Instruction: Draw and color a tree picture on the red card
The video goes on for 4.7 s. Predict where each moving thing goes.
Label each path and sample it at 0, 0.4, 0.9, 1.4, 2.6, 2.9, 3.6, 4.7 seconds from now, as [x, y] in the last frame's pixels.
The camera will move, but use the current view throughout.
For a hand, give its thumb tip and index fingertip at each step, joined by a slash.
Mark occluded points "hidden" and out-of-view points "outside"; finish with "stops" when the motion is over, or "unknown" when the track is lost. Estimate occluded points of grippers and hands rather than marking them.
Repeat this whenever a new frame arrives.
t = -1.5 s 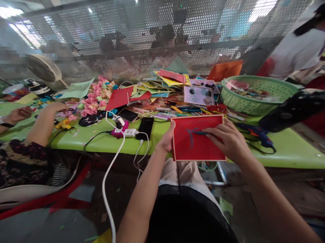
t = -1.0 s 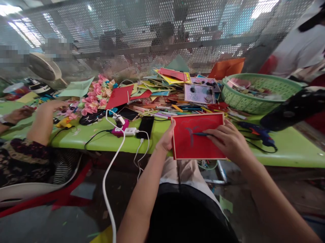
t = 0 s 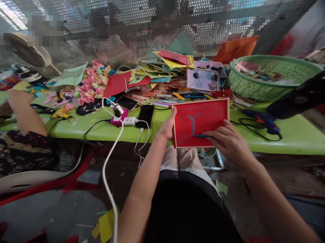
blue crayon: [203, 136] [205, 137] [202, 134] [204, 125] [204, 119] [204, 119] [205, 120] [207, 125]
right hand: [208, 137]/[201, 134] [211, 137]/[203, 135] [209, 135]/[201, 133] [211, 125]/[204, 123] [211, 120]/[203, 118] [211, 120]/[203, 118] [211, 121]/[203, 118] [212, 124]/[205, 123]

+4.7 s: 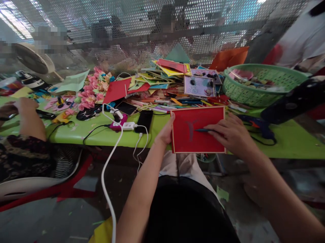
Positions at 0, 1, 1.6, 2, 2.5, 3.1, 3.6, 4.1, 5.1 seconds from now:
blue crayon: [204, 130] [203, 131] [202, 137] [202, 137] [203, 137] [202, 140] [202, 136] [202, 129] [203, 125]
right hand: [209, 129]/[202, 128] [210, 132]/[202, 130] [208, 136]/[201, 134] [208, 137]/[201, 135] [210, 138]/[202, 136] [209, 140]/[201, 137] [209, 136]/[201, 134] [209, 130]/[200, 126] [209, 127]/[202, 124]

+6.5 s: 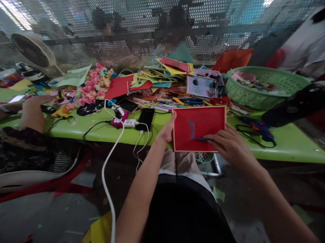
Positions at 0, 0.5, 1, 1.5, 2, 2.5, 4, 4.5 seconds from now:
blue crayon: [203, 140] [203, 141] [202, 141] [203, 141] [204, 140] [204, 134] [204, 127] [205, 126]
right hand: [209, 139]/[202, 137] [209, 142]/[202, 139] [208, 142]/[201, 139] [209, 142]/[202, 139] [210, 141]/[203, 138] [209, 135]/[203, 132] [210, 128]/[204, 125] [211, 127]/[204, 125]

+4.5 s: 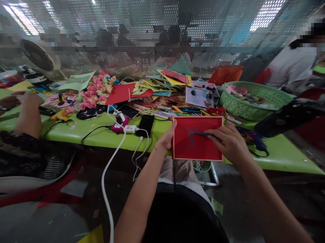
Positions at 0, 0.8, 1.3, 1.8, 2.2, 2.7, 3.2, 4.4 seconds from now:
blue crayon: [203, 134] [202, 133] [204, 136] [204, 138] [203, 135] [203, 133] [204, 137] [204, 142]
right hand: [209, 135]/[202, 133] [208, 134]/[201, 132] [209, 137]/[203, 135] [209, 137]/[203, 135] [209, 135]/[203, 133] [210, 134]/[203, 132] [209, 138]/[203, 136] [210, 145]/[203, 143]

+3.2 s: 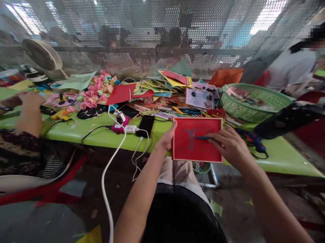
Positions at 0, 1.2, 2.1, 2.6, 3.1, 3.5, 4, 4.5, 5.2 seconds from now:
blue crayon: [204, 138] [204, 143] [203, 150] [203, 148] [203, 148] [203, 149] [203, 144] [202, 133] [202, 133]
right hand: [209, 139]/[203, 137] [210, 146]/[203, 144] [209, 150]/[203, 149] [210, 150]/[204, 148] [210, 149]/[204, 147] [208, 149]/[202, 147] [210, 146]/[203, 143] [209, 135]/[202, 132] [210, 135]/[204, 132]

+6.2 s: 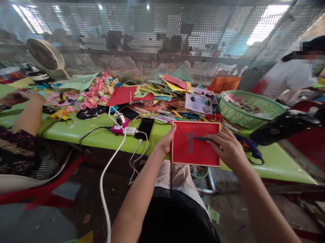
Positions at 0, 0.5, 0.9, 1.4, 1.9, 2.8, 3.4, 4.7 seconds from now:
blue crayon: [203, 138] [201, 137] [201, 137] [202, 138] [202, 137] [202, 139] [202, 141] [202, 147]
right hand: [208, 140]/[201, 136] [207, 138]/[200, 135] [207, 138]/[201, 136] [208, 139]/[202, 136] [208, 139]/[203, 136] [208, 140]/[202, 137] [209, 142]/[201, 140] [208, 148]/[201, 146]

